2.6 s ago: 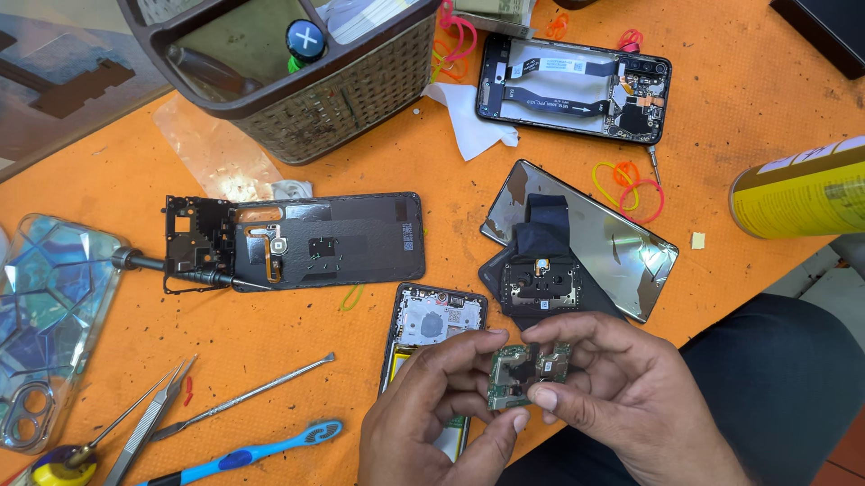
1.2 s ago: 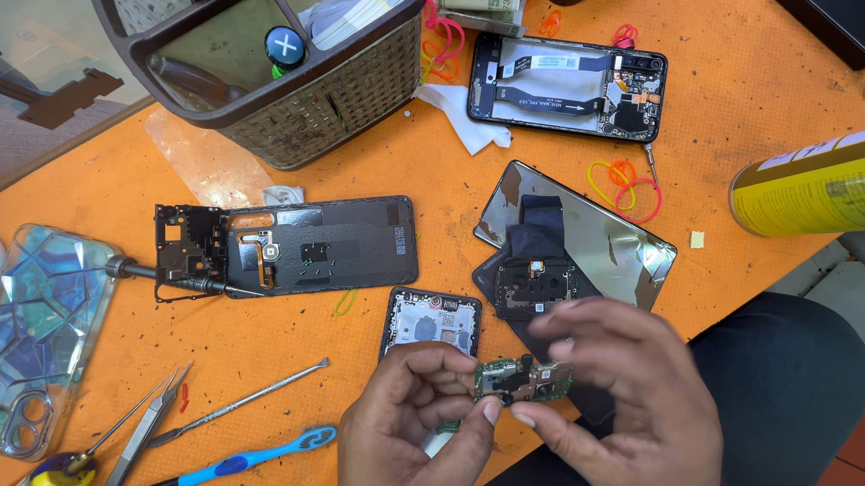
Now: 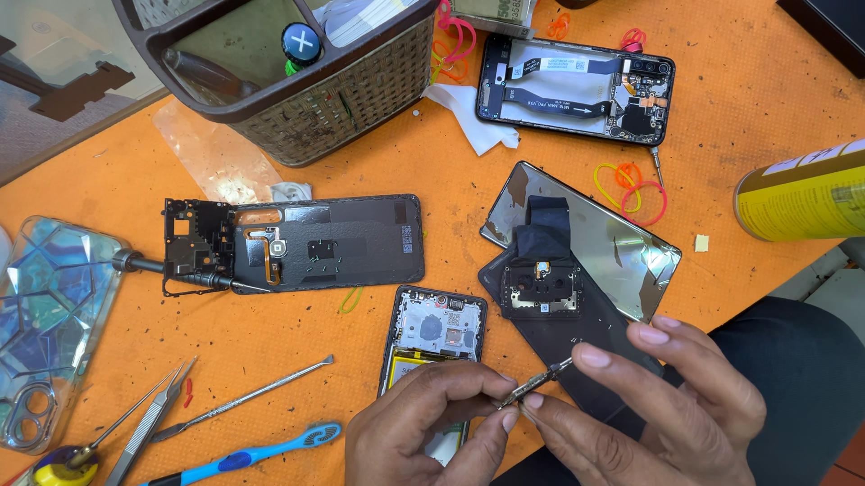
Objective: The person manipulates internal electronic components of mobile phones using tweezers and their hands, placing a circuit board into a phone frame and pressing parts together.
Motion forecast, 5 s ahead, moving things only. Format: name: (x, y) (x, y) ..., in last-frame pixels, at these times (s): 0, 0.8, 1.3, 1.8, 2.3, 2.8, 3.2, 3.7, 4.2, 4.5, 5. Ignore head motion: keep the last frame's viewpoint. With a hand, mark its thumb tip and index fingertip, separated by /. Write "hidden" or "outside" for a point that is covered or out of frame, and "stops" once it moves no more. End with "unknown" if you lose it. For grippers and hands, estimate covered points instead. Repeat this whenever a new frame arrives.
small green circuit board: (532, 385) (533, 407) (536, 411) (536, 422) (547, 402) (473, 337) (388, 306) (431, 314) (436, 321) (437, 324) (434, 329)
left hand: (503, 412)/(496, 382) (507, 428)/(500, 402) (510, 424)/(504, 401) (508, 432)/(500, 411) (495, 415)/(484, 390) (440, 378)/(421, 315) (342, 332)/(328, 299) (388, 308)/(390, 288) (393, 310)/(394, 289) (393, 312)/(401, 293) (392, 316)/(394, 296)
right hand: (524, 416)/(537, 411) (537, 433)/(540, 430) (551, 440)/(545, 436) (554, 432)/(548, 445) (592, 411)/(580, 347) (554, 407)/(557, 315) outside/(417, 478) (515, 341)/(508, 299) (490, 339)/(491, 301) (486, 348)/(482, 299) (480, 349)/(476, 304)

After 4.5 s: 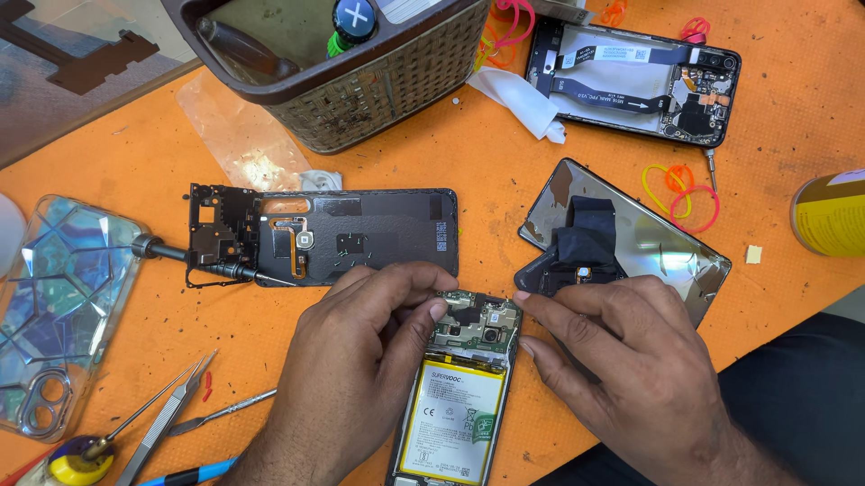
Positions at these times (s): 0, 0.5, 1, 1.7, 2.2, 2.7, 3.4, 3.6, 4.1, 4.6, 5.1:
small green circuit board: (478, 324) (477, 329) (473, 330) (471, 324) (470, 328) (479, 345) (533, 400) (535, 406) (536, 418) (530, 404) (524, 401)
open phone frame with yellow-edged battery: (458, 404) (458, 404) (458, 404) (458, 404) (454, 400) (461, 413) (489, 449) (496, 453) (494, 460) (482, 449) (481, 449)
left hand: (434, 309)/(442, 290) (435, 313)/(437, 293) (435, 320)/(429, 303) (419, 339)/(419, 306) (464, 437)/(405, 326) (480, 463)/(414, 319) (490, 434)/(477, 391) (490, 433)/(478, 401) (483, 440)/(465, 416) (506, 449)/(475, 394) (513, 439)/(482, 394)
right hand: (529, 353)/(530, 301) (522, 353)/(523, 306) (521, 358)/(515, 313) (537, 361)/(519, 318) (548, 352)/(512, 291) (508, 347)/(498, 306) (538, 423)/(519, 358) (535, 434)/(524, 368) (532, 437)/(521, 379) (537, 426)/(522, 371) (528, 424)/(512, 365)

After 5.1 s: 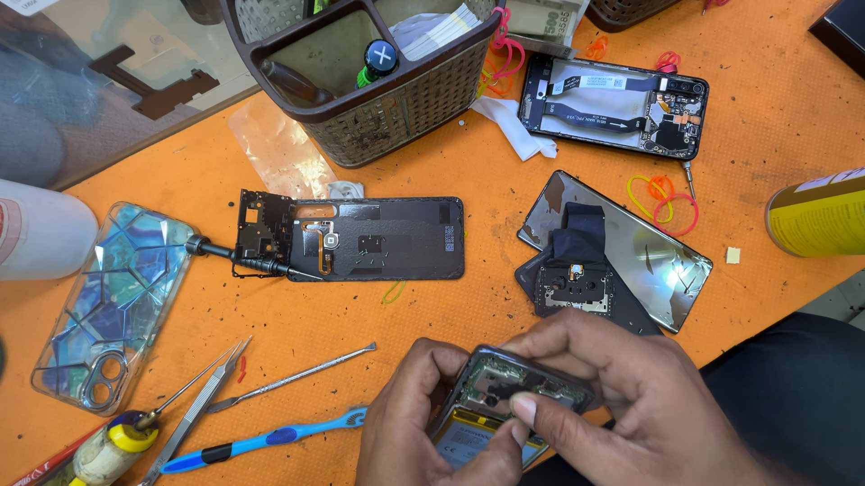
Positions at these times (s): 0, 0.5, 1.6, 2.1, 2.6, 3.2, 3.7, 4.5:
small green circuit board: (522, 387) (484, 374) (486, 397) (487, 397) (486, 399) (486, 400) (469, 416) (469, 427)
open phone frame with yellow-edged battery: (484, 435) (464, 421) (464, 424) (468, 424) (466, 426) stops
left hand: (512, 423)/(485, 383) (481, 404)/(439, 375) (488, 411)/(431, 396) (489, 411)/(433, 398) (492, 417)/(435, 397) (488, 413)/(432, 397) (503, 394)/(452, 392) (500, 398)/(449, 407)
right hand: (526, 407)/(512, 357) (530, 421)/(502, 361) (552, 382)/(524, 347) (549, 381)/(523, 352) (548, 385)/(521, 355) (548, 386)/(520, 357) (543, 403)/(513, 381) (543, 408)/(509, 383)

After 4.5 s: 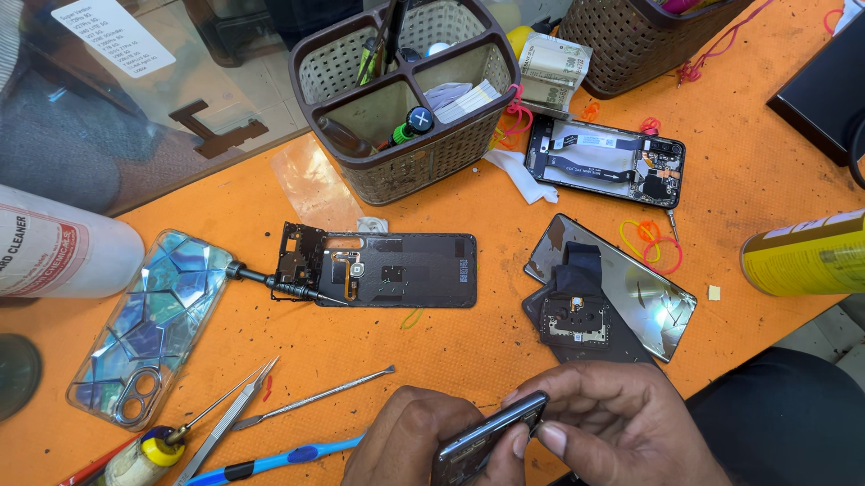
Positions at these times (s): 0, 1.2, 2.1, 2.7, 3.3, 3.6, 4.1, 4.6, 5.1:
small green circuit board: (487, 446) (490, 451) hidden hidden (475, 437) (493, 420) (503, 449) stops
open phone frame with yellow-edged battery: (480, 448) (486, 447) (483, 452) (469, 453) (467, 459) (460, 485) (442, 476) outside (445, 482)
metal tweezers: (227, 418) (227, 418) (227, 418) (227, 418) (227, 418) (227, 418) (227, 418) (278, 408) outside
left hand: (516, 418)/(471, 424) (511, 425)/(467, 425) (504, 438)/(465, 430) (488, 434)/(452, 425) (504, 457)/(469, 421) (497, 456)/(466, 391) (344, 454)/(335, 425) (260, 483)/(246, 464) outside
right hand: (554, 430)/(521, 406) (546, 428)/(522, 413) (541, 436)/(510, 429) (522, 437)/(490, 422) (532, 463)/(512, 429) outside/(517, 398) outside/(511, 424) outside/(478, 425) outside/(498, 404)

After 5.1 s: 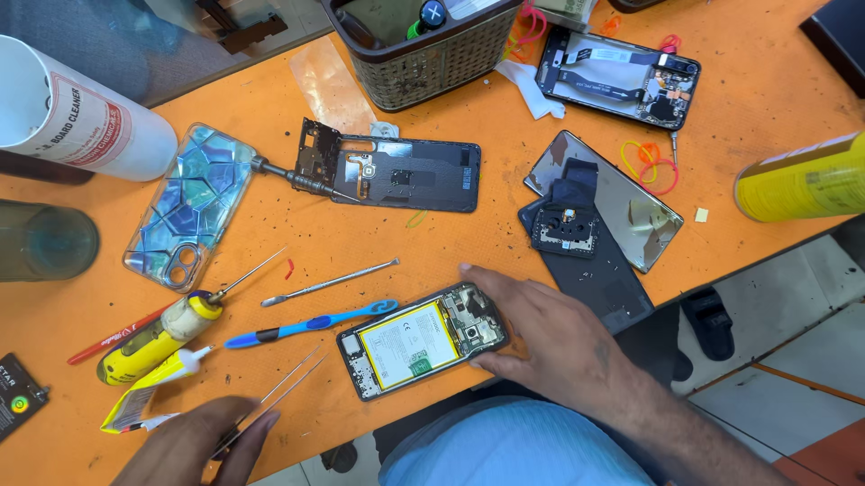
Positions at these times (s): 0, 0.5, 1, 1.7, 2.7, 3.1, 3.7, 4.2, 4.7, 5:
metal tweezers: (270, 402) (227, 422) (411, 404) (401, 431) (412, 437) (416, 445) (417, 444) (420, 445) (425, 450) (432, 450)
left hand: (263, 419)/(249, 403) (276, 396)/(262, 384) (456, 376)/(440, 357) (466, 372)/(451, 357) (476, 374)/(456, 358) stops
right hand: (481, 366)/(470, 267) (517, 367)/(508, 343) stops

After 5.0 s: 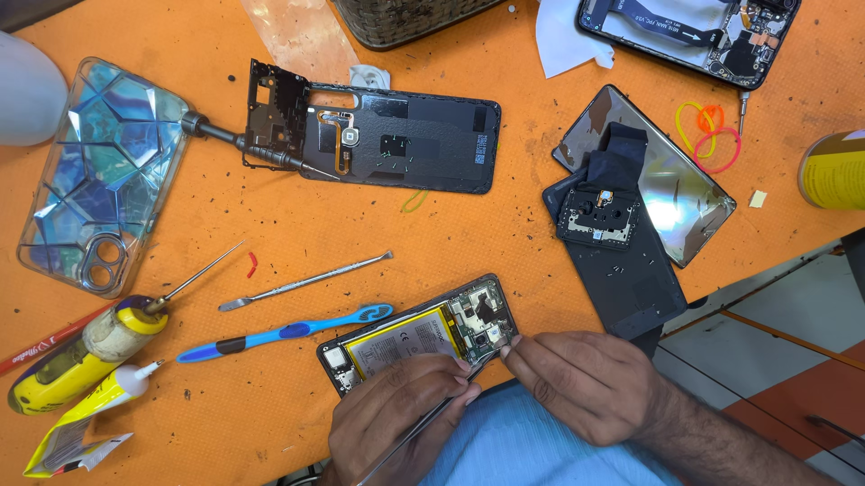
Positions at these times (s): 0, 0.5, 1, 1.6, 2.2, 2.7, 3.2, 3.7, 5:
metal tweezers: (419, 424) (415, 420) (436, 423) (456, 416) (418, 425) (418, 427) (418, 433) (413, 420) (268, 335)
plain dark phone back cover: (614, 258) (614, 258) (614, 258) (614, 258) (614, 258) (614, 258) (614, 258) (614, 258) (647, 243)
black board cover with flap: (604, 201) (604, 201) (604, 201) (604, 201) (604, 201) (604, 201) (604, 201) (604, 201) (621, 167)
left hand: (478, 391)/(455, 375) (471, 390)/(449, 377) (478, 391)/(457, 383) (482, 393)/(463, 397) (451, 397)/(426, 395) (451, 406)/(425, 400) (452, 405)/(430, 402) (429, 408)/(418, 408) (301, 398)/(338, 356)
right hand: (522, 364)/(510, 349) (519, 362)/(507, 347) (516, 358)/(507, 341) (519, 361)/(506, 344) (514, 367)/(500, 348) (516, 381)/(487, 352) (509, 377)/(487, 354) (520, 372)/(494, 347) (622, 215)/(635, 198)

